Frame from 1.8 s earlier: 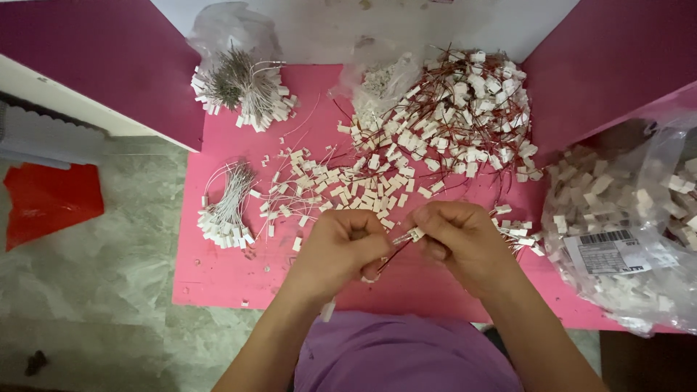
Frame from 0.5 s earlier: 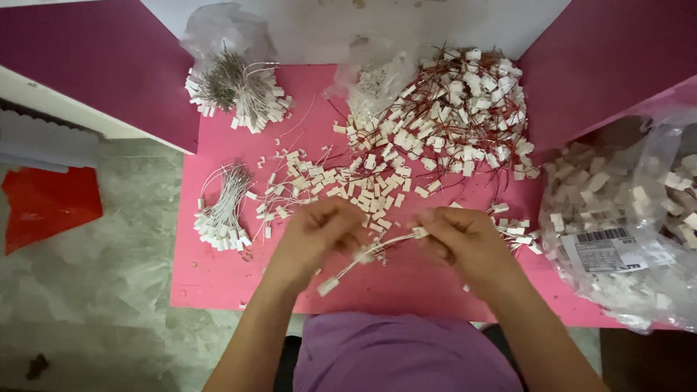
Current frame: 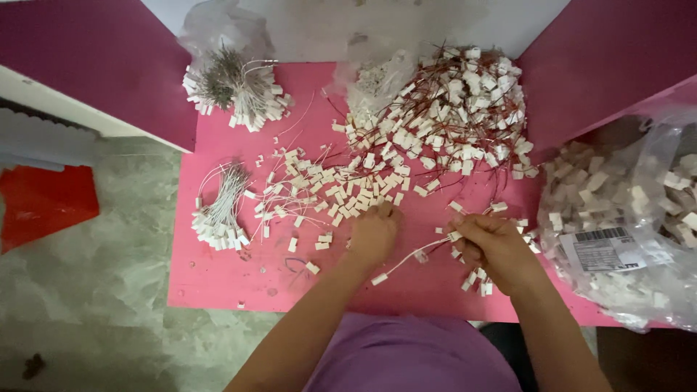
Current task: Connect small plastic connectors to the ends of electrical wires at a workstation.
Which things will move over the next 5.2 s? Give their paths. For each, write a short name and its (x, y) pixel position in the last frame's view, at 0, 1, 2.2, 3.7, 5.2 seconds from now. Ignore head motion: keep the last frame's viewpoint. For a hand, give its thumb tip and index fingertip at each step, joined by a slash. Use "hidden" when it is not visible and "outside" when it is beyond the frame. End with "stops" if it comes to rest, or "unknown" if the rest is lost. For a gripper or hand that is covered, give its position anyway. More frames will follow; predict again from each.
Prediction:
red wire with white plug: hidden hidden hidden (389, 227) (401, 246)
left hand: (392, 233)/(392, 220) (426, 229)/(427, 215) (420, 266)/(425, 252) (398, 203)/(404, 203) (407, 229)/(410, 226)
right hand: (460, 220)/(449, 233) (438, 225)/(427, 230) (434, 245)/(435, 253) (398, 237)/(387, 239) (431, 219)/(422, 215)

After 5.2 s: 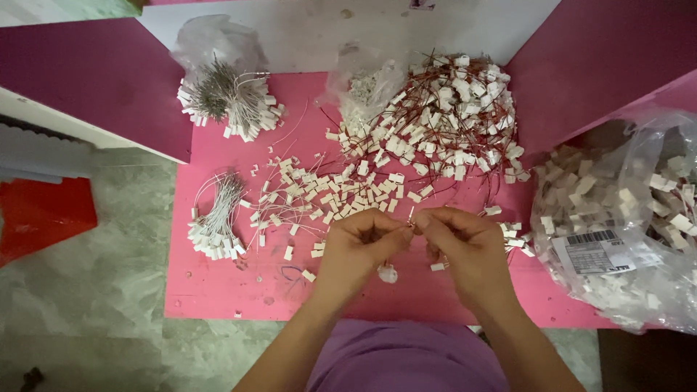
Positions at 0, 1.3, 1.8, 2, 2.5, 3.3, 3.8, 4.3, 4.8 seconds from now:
red wire with white plug: (396, 248) (380, 236) (377, 246) (376, 245) (378, 243) (384, 242) (379, 244) (385, 238) (386, 236)
left hand: (402, 232)/(405, 228) (379, 241)/(375, 244) (379, 247)/(373, 252) (377, 244)/(368, 251) (379, 241)/(365, 245) (386, 246)/(377, 252) (380, 243)/(372, 251) (387, 239)/(388, 241) (384, 231)/(380, 239)
right hand: (426, 221)/(417, 218) (410, 217)/(395, 217) (415, 219)/(399, 227) (410, 223)/(395, 230) (413, 223)/(397, 225) (412, 216)/(400, 220) (403, 226)/(402, 233) (408, 221)/(405, 226) (403, 224)/(399, 228)

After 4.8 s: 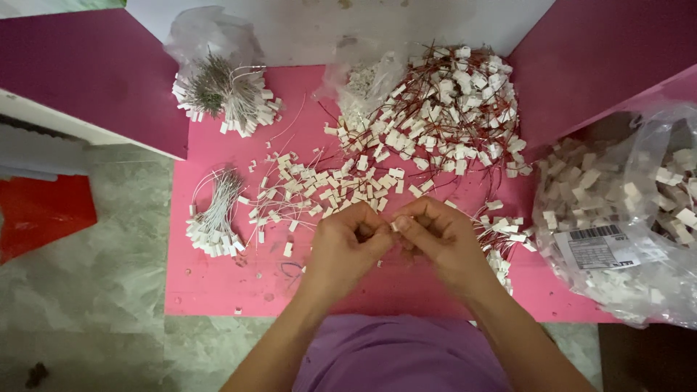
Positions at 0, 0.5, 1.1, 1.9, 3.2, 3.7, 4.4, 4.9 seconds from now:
red wire with white plug: (386, 234) (395, 251) (384, 260) (386, 236) (395, 233) (383, 265) (350, 281) (392, 282)
small white connector housing: (395, 226) (415, 241) (402, 244) (404, 230) (420, 230) (399, 247) (361, 253) (376, 252)
white wire with white plug: hidden hidden hidden hidden (223, 233) (256, 217) (324, 223) (341, 222)
left hand: (383, 228)/(379, 237) (362, 235)/(352, 234) (385, 233)/(391, 222) (391, 238)/(394, 223) (242, 232)/(237, 231) (253, 201)/(258, 207) (302, 216)/(308, 207) (343, 225)/(351, 226)
right hand: (403, 222)/(398, 225) (418, 231)/(415, 236) (403, 231)/(396, 240) (413, 226)/(411, 225) (429, 219)/(419, 223) (403, 228)/(398, 238) (351, 237)/(341, 244) (362, 231)/(357, 247)

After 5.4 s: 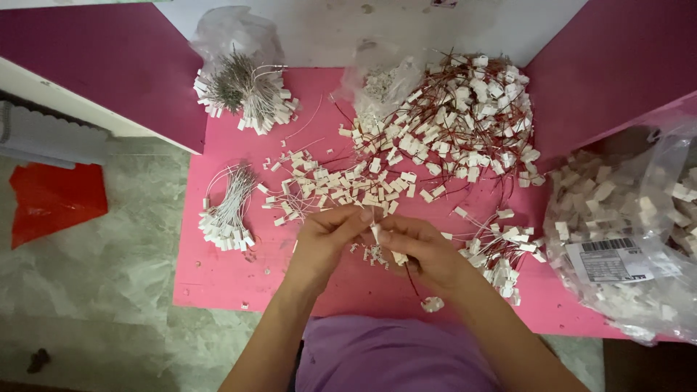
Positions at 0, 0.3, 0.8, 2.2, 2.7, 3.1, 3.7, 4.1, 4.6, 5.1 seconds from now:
red wire with white plug: (414, 285) (406, 288) (424, 266) (395, 243) (392, 246) (392, 245) (394, 245) (436, 247) (404, 268) (402, 268)
small white connector housing: (400, 258) (395, 260) (428, 235) (415, 227) (411, 233) (402, 233) (403, 235) (452, 236) (416, 254) (412, 255)
white wire with white plug: (372, 221) (372, 226) (366, 257) (344, 291) (338, 292) (343, 296) (342, 293) (419, 256) (388, 279) (384, 279)
left hand: (367, 215)/(377, 216) (366, 217)/(375, 213) (382, 224)/(393, 229) (390, 247)/(393, 261) (386, 242)/(388, 259) (395, 242)/(396, 258) (397, 245)/(404, 257) (355, 248)/(351, 243) (354, 251)/(347, 247) (363, 241)/(359, 238)
right hand: (385, 233)/(372, 238) (377, 238)/(376, 238) (414, 211)/(405, 214) (428, 211)/(415, 218) (421, 225)/(412, 221) (410, 225)/(403, 220) (410, 227)/(402, 227) (456, 224)/(450, 232) (413, 242)/(410, 250) (409, 241)/(407, 253)

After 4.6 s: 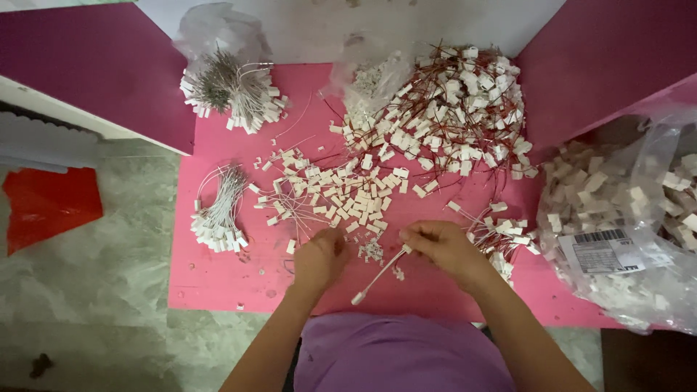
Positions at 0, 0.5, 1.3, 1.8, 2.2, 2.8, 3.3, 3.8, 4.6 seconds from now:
red wire with white plug: (396, 262) (394, 262) (386, 256) (386, 237) (384, 236) (385, 237) (391, 253) (491, 237) hidden
small white connector housing: (407, 248) (404, 249) (399, 244) (405, 229) (404, 227) (402, 228) (403, 235) hidden hidden
white wire with white plug: (380, 274) (377, 274) (355, 276) (371, 242) (369, 241) (372, 240) (376, 253) (469, 228) hidden
left hand: (347, 248)/(340, 243) (356, 237)/(351, 234) (391, 238)/(396, 225) (393, 237)/(397, 223) (397, 238)/(396, 223) (396, 240)/(393, 226) (398, 244)/(397, 231) (408, 260)/(403, 245) (394, 240)/(396, 228)
right hand: (404, 236)/(402, 244) (400, 235)/(399, 247) (404, 230)/(396, 243) (415, 218)/(411, 221) (415, 218)/(411, 221) (413, 219)/(411, 225) (408, 224)/(409, 232) (490, 226)/(490, 229) (469, 171)/(468, 166)

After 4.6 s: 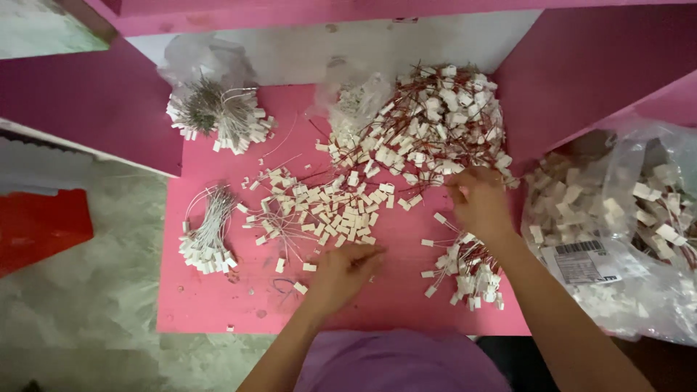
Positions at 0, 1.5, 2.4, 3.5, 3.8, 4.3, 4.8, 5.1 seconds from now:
red wire with white plug: hidden (366, 247) (384, 255) (338, 267) (329, 275) (341, 277) (349, 276) (350, 276)
small white connector housing: hidden hidden hidden hidden (370, 221) (377, 238) (385, 245) (385, 245)
left hand: (377, 261)/(380, 248) (365, 224)/(371, 223) (380, 241)/(383, 241) (348, 247)/(351, 248) (337, 251)/(333, 260) (356, 259)/(352, 266) (361, 271)/(354, 275) (362, 272)/(353, 275)
right hand: (451, 188)/(449, 183) (379, 250)/(372, 244) (405, 239)/(401, 233) (393, 217)/(389, 216) (373, 229)/(367, 218) (389, 228)/(380, 231) (396, 225)/(378, 241) (395, 226)/(378, 242)

